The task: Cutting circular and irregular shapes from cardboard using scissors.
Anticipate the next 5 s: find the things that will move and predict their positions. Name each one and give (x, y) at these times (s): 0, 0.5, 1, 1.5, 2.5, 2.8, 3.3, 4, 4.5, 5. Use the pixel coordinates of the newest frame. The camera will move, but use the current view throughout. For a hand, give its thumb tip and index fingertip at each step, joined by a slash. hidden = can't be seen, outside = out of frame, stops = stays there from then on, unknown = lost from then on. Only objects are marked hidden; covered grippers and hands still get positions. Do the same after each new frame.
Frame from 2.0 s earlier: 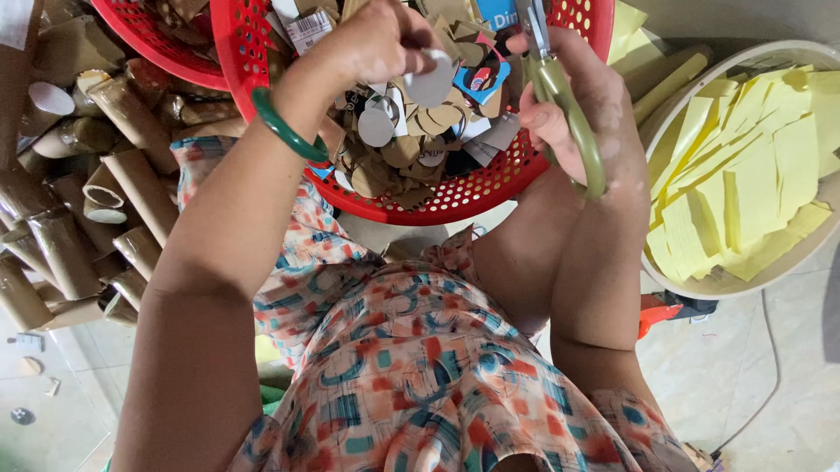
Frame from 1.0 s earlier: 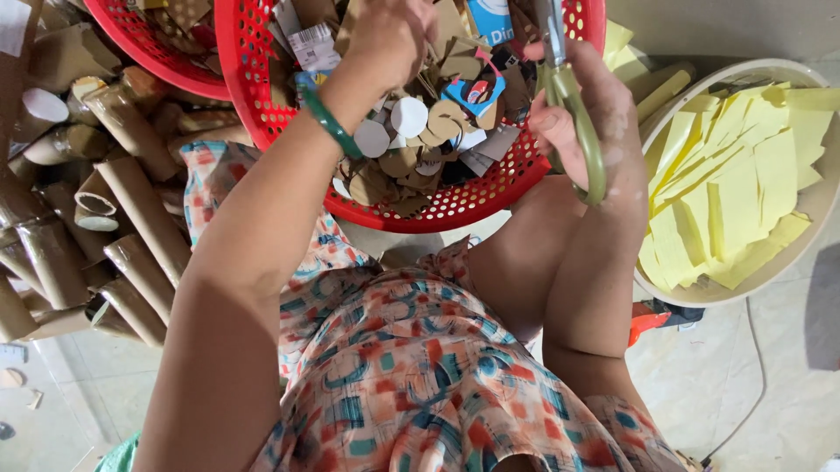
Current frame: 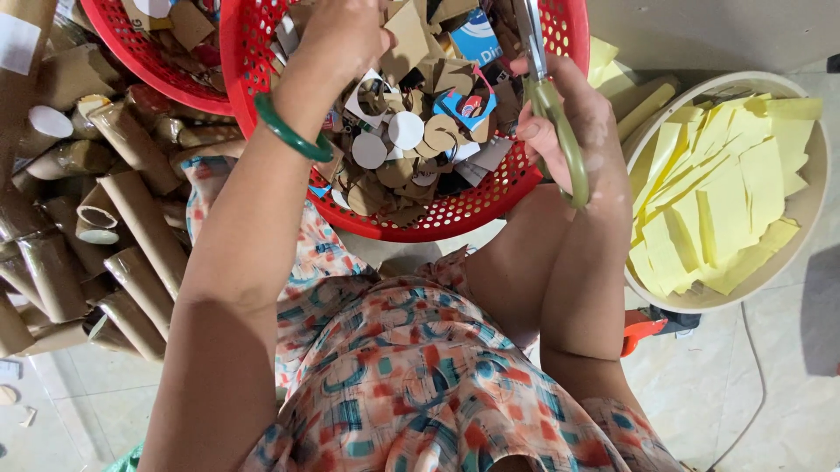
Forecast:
green-handled scissors: (541, 84) (528, 79) (495, 95) (504, 99) (501, 96) (507, 100) (509, 97) (507, 107) (508, 107) (493, 102)
brown cardboard piece: (404, 39) outside outside (437, 9) (440, 10) (438, 10) (441, 16) (429, 19) (434, 28) (438, 22)
left hand: (396, 38)/(384, 24) outside (455, 18)/outside (454, 19)/outside (436, 16)/outside (437, 5)/outside (442, 11)/outside (425, 3)/outside (429, 14)/outside (446, 19)/outside
right hand: (517, 126)/(521, 67) (536, 115)/(502, 47) (481, 148)/(485, 54) (491, 145)/(479, 79) (502, 157)/(474, 61) (501, 145)/(476, 79) (513, 150)/(475, 74) (508, 164)/(475, 90) (500, 162)/(478, 82) (500, 160)/(474, 80)

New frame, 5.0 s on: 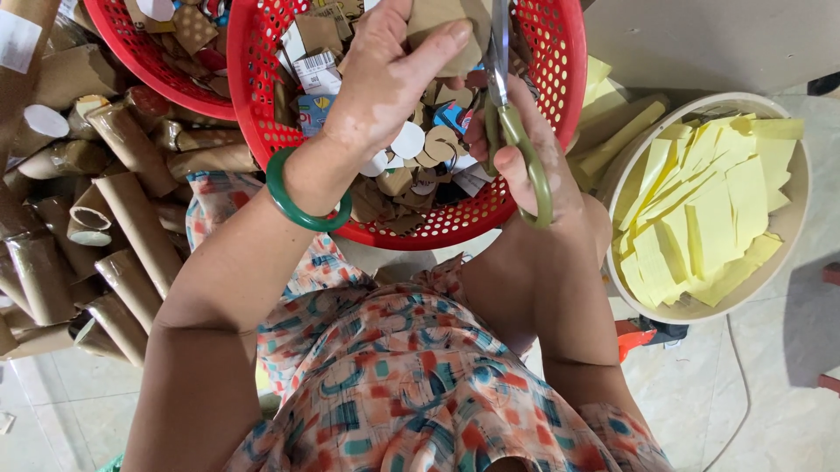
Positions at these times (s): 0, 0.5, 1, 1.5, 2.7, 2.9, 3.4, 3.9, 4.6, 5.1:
green-handled scissors: (503, 110) (509, 115) (508, 122) (502, 114) (502, 118) (515, 112) (524, 105) (527, 104) (502, 97) (503, 104)
brown cardboard piece: (450, 34) (443, 37) (436, 41) (444, 38) (433, 54) (429, 42) (394, 107) hidden hidden hidden
brown cardboard piece: hidden hidden hidden hidden hidden hidden (412, 40) (412, 40) (437, 12) (451, 25)
left hand: (459, 32)/outside (456, 37)/(464, 6) (449, 50)/(452, 24) (456, 49)/(468, 3) (443, 68)/(447, 62) (430, 43)/(427, 46) (374, 43)/(386, 50) (374, 75)/(385, 70) (430, 4)/outside (454, 33)/outside
right hand: (510, 165)/(482, 90) (516, 165)/(475, 95) (513, 172)/(476, 110) (517, 167)/(472, 89) (503, 170)/(474, 107) (516, 152)/(484, 100) (522, 145)/(494, 93) (524, 144)/(497, 91) (507, 147)/(481, 66) (505, 148)/(479, 83)

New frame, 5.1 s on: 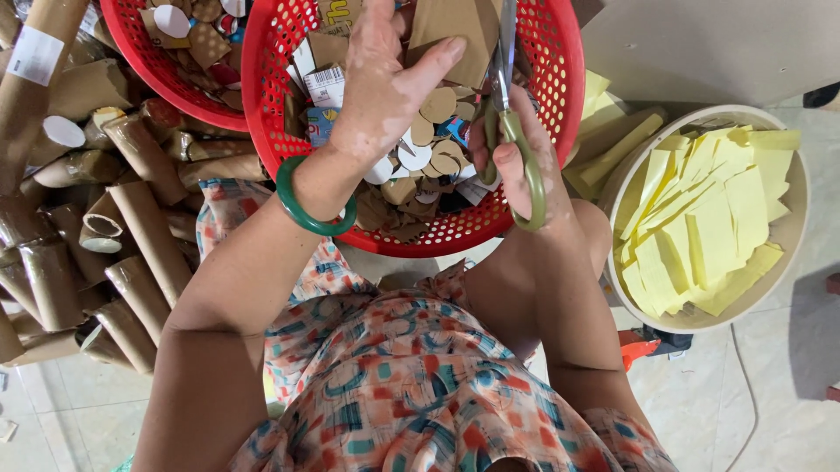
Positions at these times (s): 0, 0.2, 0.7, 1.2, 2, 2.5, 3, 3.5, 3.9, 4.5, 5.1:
brown cardboard piece: (454, 39) (454, 41) (450, 48) (455, 57) (446, 42) (432, 40) (437, 43) (442, 47) (453, 45) (441, 60) (447, 57)
left hand: (457, 47)/outside (455, 46)/outside (451, 56)/(432, 11) (452, 63)/(444, 21) (448, 27)/outside (436, 13)/outside (438, 16)/outside (440, 15)/(436, 7) (466, 50)/outside (454, 76)/(463, 3) (450, 67)/(462, 34)
right hand: (506, 154)/(481, 93) (509, 156)/(483, 104) (519, 169)/(482, 102) (524, 178)/(488, 92) (508, 165)/(479, 93) (506, 167)/(477, 110) (523, 173)/(483, 89) (503, 166)/(479, 109) (513, 170)/(486, 90) (517, 185)/(474, 100) (522, 186)/(476, 98)

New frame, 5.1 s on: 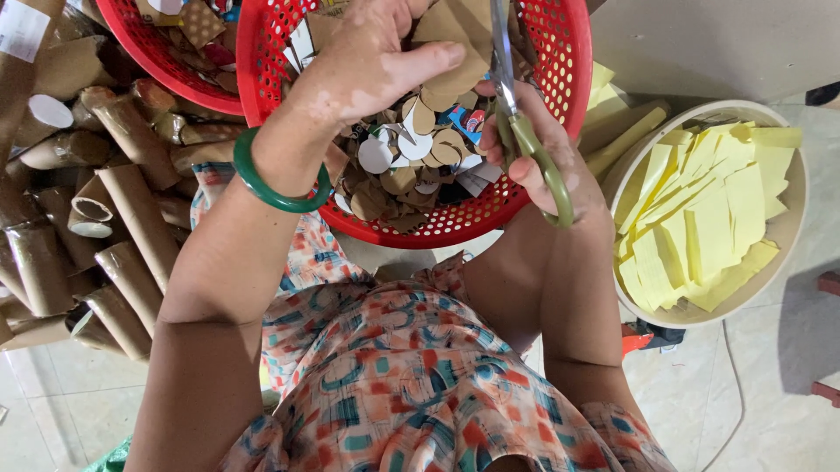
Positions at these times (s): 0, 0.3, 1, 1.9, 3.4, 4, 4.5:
green-handled scissors: (512, 118) (522, 125) (510, 121) (514, 120) (520, 119) (549, 99) (508, 101)
brown cardboard piece: (453, 46) (449, 41) (445, 49) (446, 53) (443, 106) hidden hidden
brown cardboard piece: hidden hidden hidden hidden hidden (440, 0) (465, 6)
left hand: (455, 57)/(469, 22) (447, 44)/(458, 3) (442, 38)/(442, 15) (445, 23)/(438, 20) (405, 74)/(407, 68) outside (477, 14)/outside
right hand: (528, 182)/(481, 89) (525, 177)/(493, 104) (525, 181)/(483, 101) (510, 164)/(484, 106) (499, 150)/(501, 111) (551, 133)/(519, 73) (499, 149)/(494, 68)

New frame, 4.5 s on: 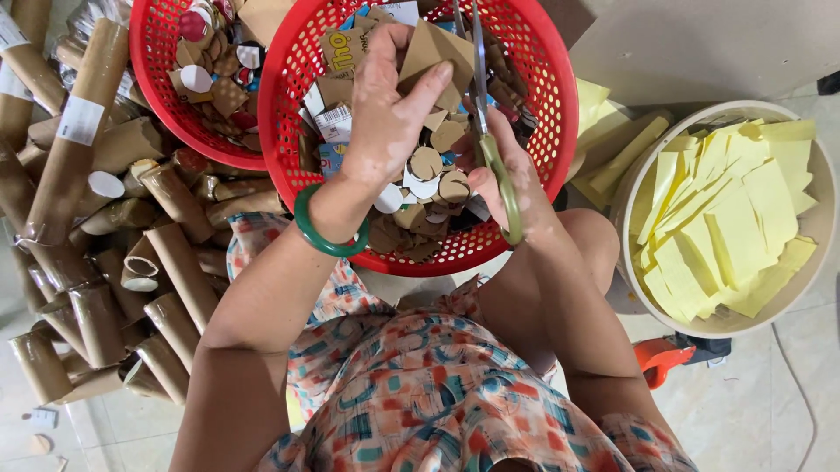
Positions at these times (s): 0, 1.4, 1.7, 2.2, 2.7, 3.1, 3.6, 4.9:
green-handled scissors: (483, 134) (492, 132) (470, 121) (463, 140) (510, 138) (508, 130) (517, 128) (519, 132)
brown cardboard piece: (437, 62) (436, 61) (413, 57) (411, 84) (456, 45) (456, 68) (449, 57) (455, 73)
left hand: (447, 67)/(428, 47) (447, 77)/(452, 60) (425, 65)/(435, 46) (426, 98)/(427, 77) (468, 68)/(452, 33) (460, 86)/(457, 59) (458, 65)/(460, 48) (460, 82)/(465, 56)
right hand: (473, 176)/(473, 107) (489, 190)/(474, 110) (466, 177)/(457, 108) (472, 178)/(475, 110) (506, 175)/(493, 124) (528, 184)/(481, 107) (521, 172)/(487, 116) (518, 179)/(493, 117)

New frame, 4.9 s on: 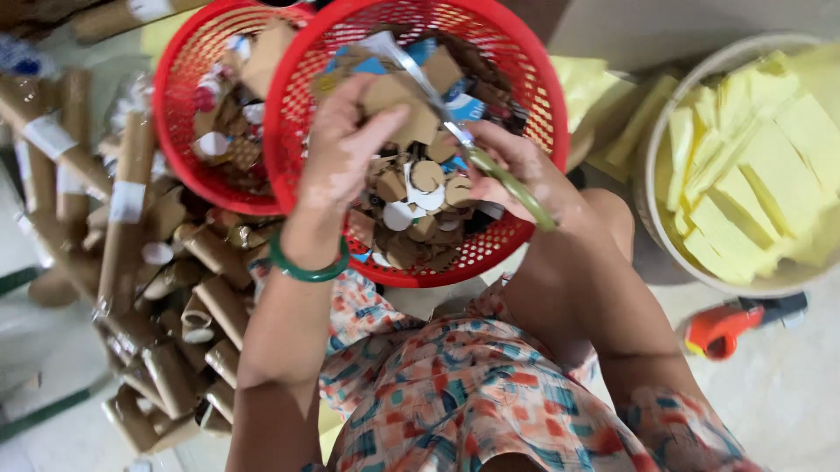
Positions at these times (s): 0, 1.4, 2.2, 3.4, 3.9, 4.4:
green-handled scissors: (470, 147) (499, 142) (510, 139) (467, 132) (472, 130) (464, 130)
brown cardboard piece: (400, 108) (424, 113) hidden hidden hidden hidden
tan cardboard rectangle: hidden hidden (445, 102) (427, 68) (418, 72) (418, 73)
left hand: (405, 115)/(407, 90) (425, 110)/(412, 108) (444, 116)/(435, 116) (428, 81)/(421, 55) (420, 88)/(413, 50) (422, 86)/(409, 50)
right hand: (472, 193)/(449, 136) (483, 177)/(481, 138) (487, 172)/(497, 127) (467, 175)/(462, 118) (467, 171)/(464, 113) (453, 169)/(457, 114)

